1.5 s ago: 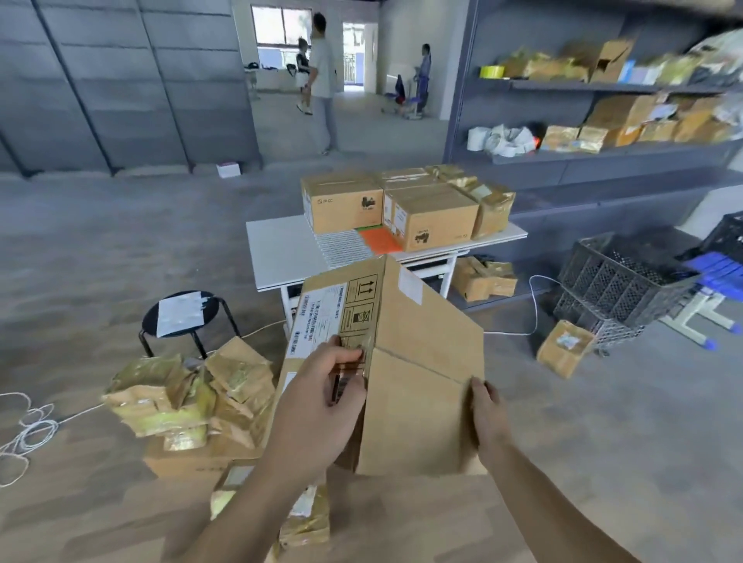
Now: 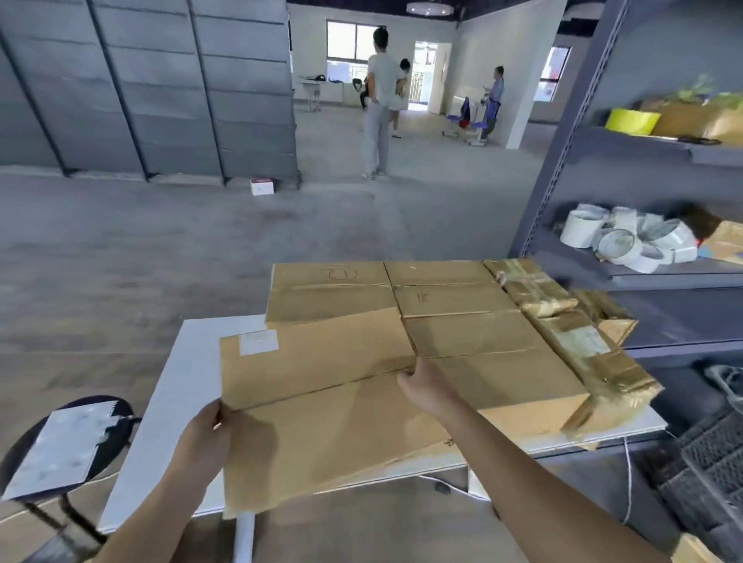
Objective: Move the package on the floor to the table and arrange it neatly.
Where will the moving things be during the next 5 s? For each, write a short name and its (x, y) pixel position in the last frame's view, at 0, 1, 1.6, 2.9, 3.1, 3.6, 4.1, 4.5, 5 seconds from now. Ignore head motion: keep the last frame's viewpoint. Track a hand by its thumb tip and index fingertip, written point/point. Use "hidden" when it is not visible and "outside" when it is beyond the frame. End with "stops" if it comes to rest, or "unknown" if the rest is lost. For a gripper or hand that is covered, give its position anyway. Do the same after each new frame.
large Pico cardboard box with white sticker: (325, 406) (338, 407) (327, 407) (349, 401) (348, 381) stops
left hand: (227, 423)/(241, 418) (262, 373)/(265, 365) (360, 462)/(388, 406) (278, 362)/(267, 343) (238, 390)/(221, 369) outside unknown
right hand: (402, 371)/(405, 365) (394, 362)/(394, 348) (415, 362)/(421, 344) (399, 372)/(400, 354) (365, 387)/(363, 364) outside outside outside outside

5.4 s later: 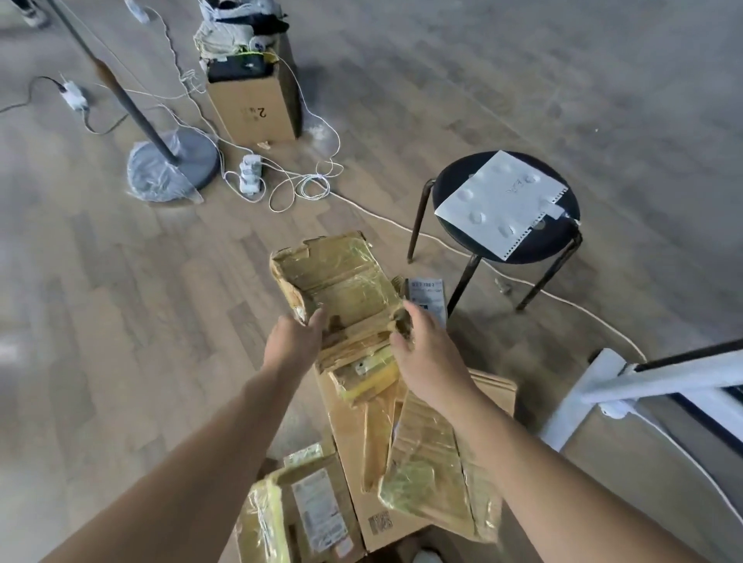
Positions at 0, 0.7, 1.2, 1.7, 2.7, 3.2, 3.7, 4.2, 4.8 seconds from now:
crumpled taped cardboard parcel: (337, 286) (273, 238) hidden hidden hidden hidden hidden hidden hidden
left hand: (318, 308)/(305, 331) (152, 371)/(205, 404) unknown
right hand: (393, 325)/(402, 296) (322, 332)/(413, 250) unknown

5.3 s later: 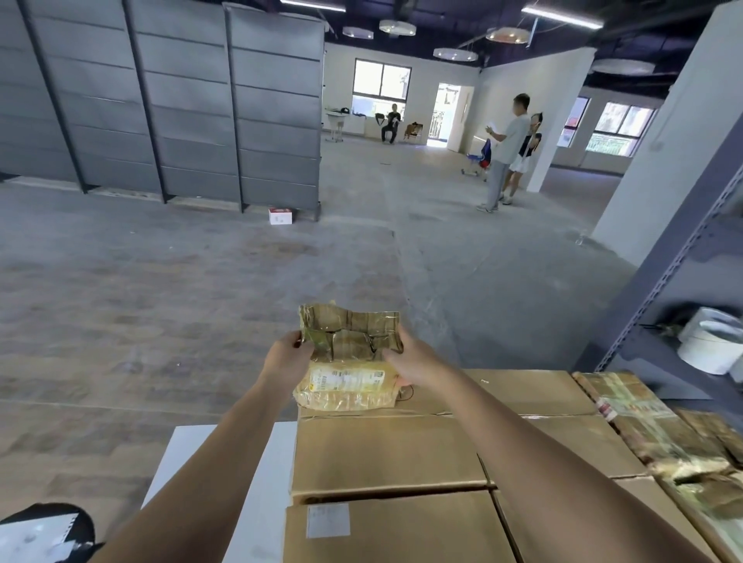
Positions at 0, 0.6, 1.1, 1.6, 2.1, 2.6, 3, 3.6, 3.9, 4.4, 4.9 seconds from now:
crumpled taped cardboard parcel: (348, 358) (352, 358) (348, 341) stops
brown parcel with yellow-taped label: outside outside outside outside outside outside outside outside outside (285, 548) (389, 443)
left hand: (306, 345)/(318, 345) (306, 339)/(305, 337) (271, 404)/(271, 399) outside unknown
right hand: (382, 348)/(397, 318) (390, 344)/(402, 321) (378, 384)/(374, 353) outside outside outside outside outside outside (361, 501)/(383, 543) (452, 390)/(463, 424)

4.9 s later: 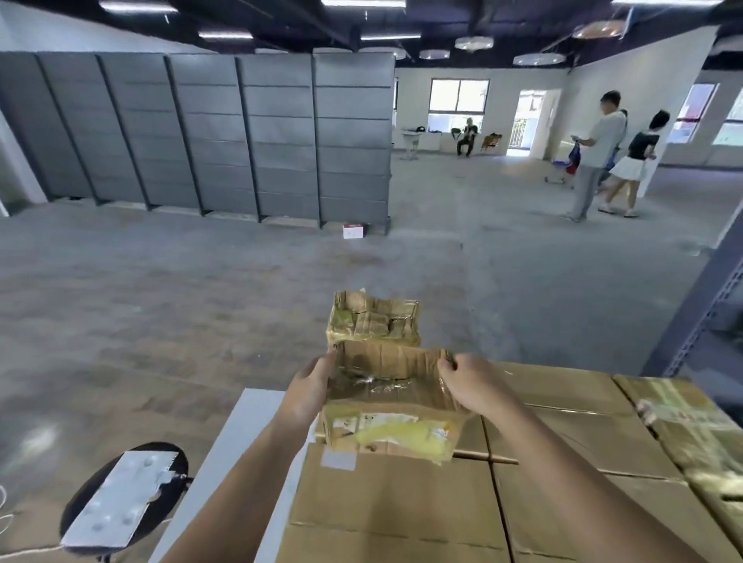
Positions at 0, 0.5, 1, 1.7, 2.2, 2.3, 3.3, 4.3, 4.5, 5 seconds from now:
brown parcel with yellow-taped label: (391, 400) (387, 399) (379, 392) (379, 391) (375, 396) stops
left hand: (334, 348)/(338, 356) (340, 350)/(329, 331) (338, 342)/(333, 323) (336, 339)/(326, 327) (320, 337)/(311, 334) (309, 347)/(298, 340) outside outside outside outside
right hand: (443, 357)/(451, 387) (421, 361)/(430, 350) (418, 352)/(424, 329) (419, 345)/(425, 335) (405, 328)/(403, 318) (377, 334)/(374, 324) outside outside outside outside

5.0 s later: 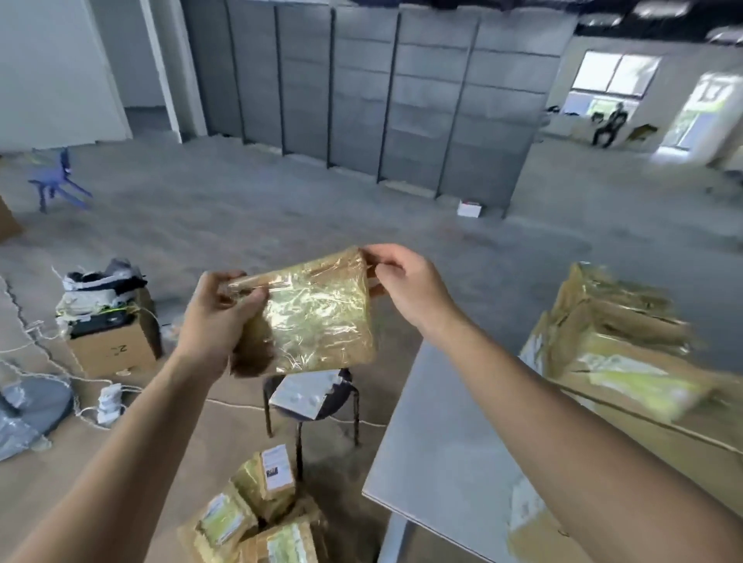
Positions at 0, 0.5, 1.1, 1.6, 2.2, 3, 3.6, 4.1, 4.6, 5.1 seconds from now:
parcel wrapped in shiny yellow-green tape: (304, 313) (626, 274) outside outside outside outside outside outside outside outside
left hand: (264, 292)/(247, 279) (570, 261)/(566, 250) outside (742, 292)/outside (701, 320)/(685, 300) (694, 318)/(685, 302) outside outside outside outside
right hand: (383, 271)/(361, 256) outside outside outside outside outside outside outside outside outside

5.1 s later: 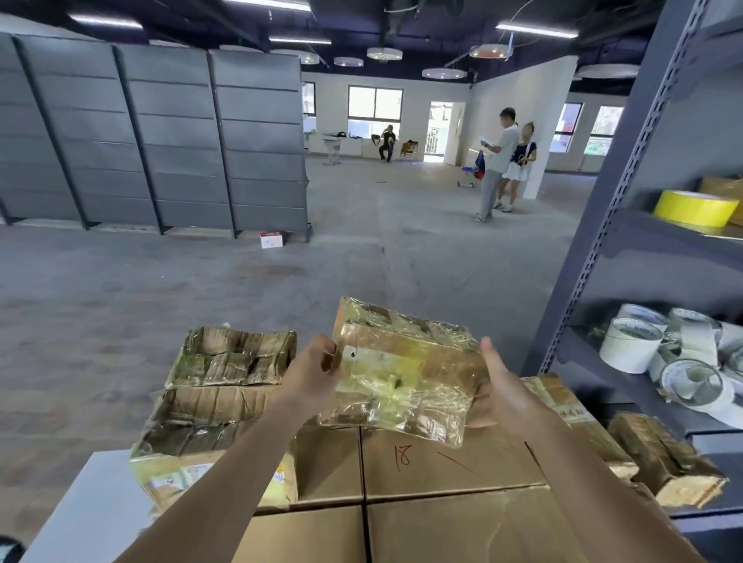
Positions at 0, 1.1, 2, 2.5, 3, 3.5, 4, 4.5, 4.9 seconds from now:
parcel wrapped in shiny yellow-green tape: (404, 371) (358, 374) (357, 375) (372, 352) (376, 429) (378, 399) (365, 392) (353, 390) (354, 389)
left hand: (340, 363)/(336, 354) (276, 372)/(273, 349) (293, 374)/(294, 341) (292, 379)/(292, 348) (291, 376)/(293, 348) (292, 378)/(294, 350) (292, 378)/(294, 352) (211, 370)/(212, 348) (185, 402)/(171, 372)
right hand: (477, 339)/(461, 371) (413, 357)/(424, 370) (402, 354)/(420, 354) (423, 335)/(432, 333) (420, 355)/(428, 372) (431, 364)/(440, 380) (404, 358)/(417, 354) (358, 366)/(356, 352) (281, 417)/(277, 405)

